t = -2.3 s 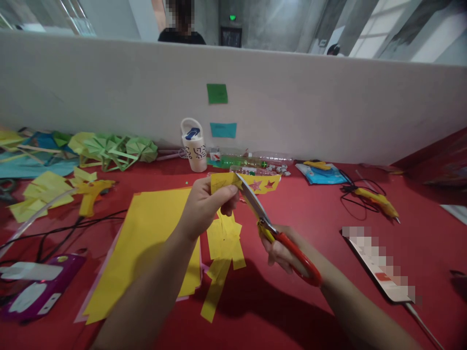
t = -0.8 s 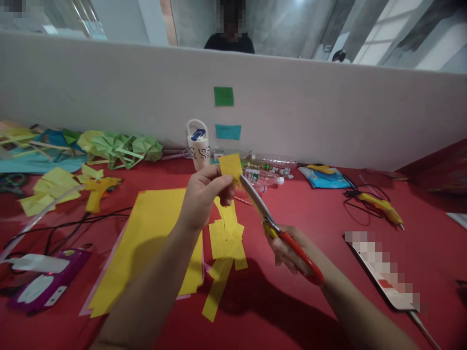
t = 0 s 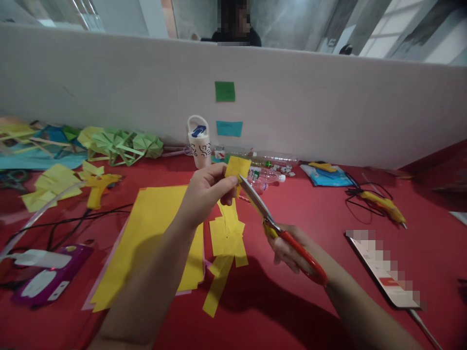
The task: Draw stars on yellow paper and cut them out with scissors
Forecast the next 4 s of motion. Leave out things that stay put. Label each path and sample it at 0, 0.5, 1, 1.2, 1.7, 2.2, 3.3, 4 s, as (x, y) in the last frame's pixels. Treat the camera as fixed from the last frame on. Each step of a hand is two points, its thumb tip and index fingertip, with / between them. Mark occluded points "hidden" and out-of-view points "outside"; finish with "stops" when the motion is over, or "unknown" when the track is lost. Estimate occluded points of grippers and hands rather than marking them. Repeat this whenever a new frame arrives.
yellow paper strip with star cutouts: (238, 168) (247, 165) (250, 165) (249, 166) (250, 167) (249, 169) (245, 168) (244, 169)
left hand: (237, 180)/(232, 188) (239, 178)/(236, 186) (240, 180)/(237, 189) (240, 179)/(237, 188) (241, 182)/(236, 188) (238, 182)/(232, 190) (235, 183)/(230, 198) (243, 185)/(240, 199)

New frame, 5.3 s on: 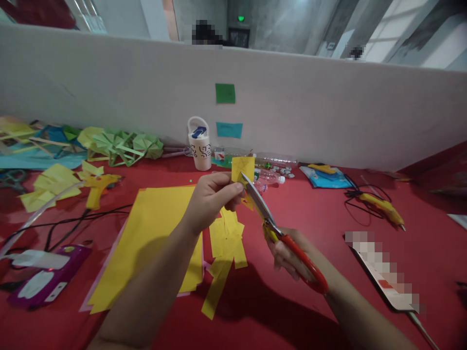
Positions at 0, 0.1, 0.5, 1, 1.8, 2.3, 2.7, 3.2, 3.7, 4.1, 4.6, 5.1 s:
yellow paper strip with star cutouts: (243, 171) (243, 171) (248, 171) (244, 169) (248, 178) (249, 179) (249, 180) (249, 180) (249, 183) (254, 181) stops
left hand: (244, 187)/(238, 199) (243, 187)/(239, 199) (237, 181)/(236, 187) (236, 178)/(234, 184) (237, 184)/(234, 192) (237, 185)/(234, 192) (237, 184)/(233, 192) (237, 184)/(233, 192) (237, 183)/(232, 195) (238, 184)/(233, 197) (240, 183)/(238, 196) (239, 186)/(231, 206)

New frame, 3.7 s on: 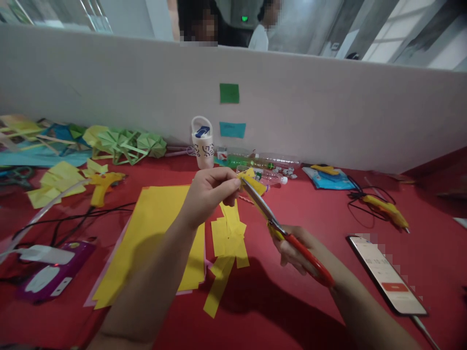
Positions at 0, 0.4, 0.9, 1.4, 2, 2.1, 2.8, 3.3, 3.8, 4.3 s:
red-handled scissors: (280, 228) (278, 229) (278, 227) (277, 228) (278, 229) (277, 229) (277, 228) (317, 196) (342, 190) (339, 192)
yellow paper strip with star cutouts: (253, 182) (258, 180) (261, 179) (259, 179) (261, 177) (261, 177) (255, 173) (281, 203) (281, 203) hidden
left hand: (241, 182)/(236, 194) (242, 182)/(237, 196) (244, 182)/(242, 195) (244, 185)/(235, 205) (244, 184)/(240, 205) (244, 184)/(239, 207) (244, 184)/(237, 206) (274, 210)/(266, 224) (265, 220)/(257, 224) unknown
right hand: (269, 240)/(285, 250) (266, 245)/(281, 252) (269, 243)/(280, 252) (262, 246)/(279, 250) (277, 242)/(282, 254) (275, 241)/(282, 253) (266, 241)/(281, 251) (298, 203)/(294, 215) (309, 203)/(313, 205) (308, 204)/(312, 207)

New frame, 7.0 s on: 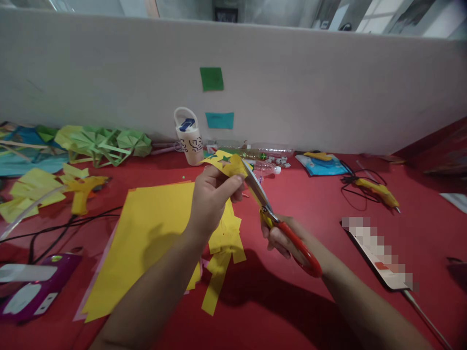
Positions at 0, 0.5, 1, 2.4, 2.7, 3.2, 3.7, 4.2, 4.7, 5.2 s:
yellow paper strip with star cutouts: (226, 161) (226, 163) (224, 163) (210, 177) (219, 183) (213, 183) (213, 183) (219, 158) (229, 152) (230, 156)
left hand: (243, 177)/(240, 180) (243, 177)/(242, 179) (242, 177)/(238, 181) (239, 176)/(238, 194) (244, 179)/(235, 198) (242, 182)/(231, 199) (241, 181)/(232, 197) (230, 170)/(230, 177) (231, 169)/(229, 175) (231, 171)/(230, 179)

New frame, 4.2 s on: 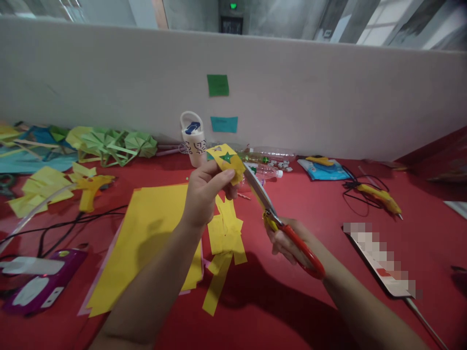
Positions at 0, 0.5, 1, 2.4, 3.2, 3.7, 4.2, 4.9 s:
yellow paper strip with star cutouts: (227, 159) (238, 154) (239, 158) (238, 159) (233, 164) (226, 161) (224, 159) (231, 162)
left hand: (235, 172)/(235, 178) (236, 171)/(234, 176) (236, 172)/(234, 180) (236, 173)/(235, 180) (236, 177)/(236, 182) (239, 181)/(237, 181) (240, 180)/(238, 183) (237, 177)/(234, 182)

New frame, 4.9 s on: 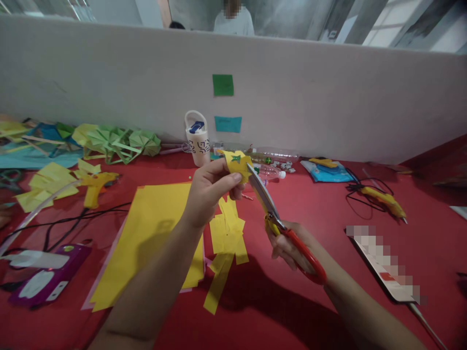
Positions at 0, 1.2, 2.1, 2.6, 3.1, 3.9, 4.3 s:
yellow paper strip with star cutouts: (236, 161) (245, 164) (251, 165) (252, 168) (251, 170) (252, 172) (250, 162)
left hand: (241, 177)/(239, 182) (233, 171)/(232, 176) (239, 172)/(234, 181) (238, 173)/(234, 183) (237, 173)/(232, 184) (236, 173)/(231, 184) (236, 175)/(234, 190)

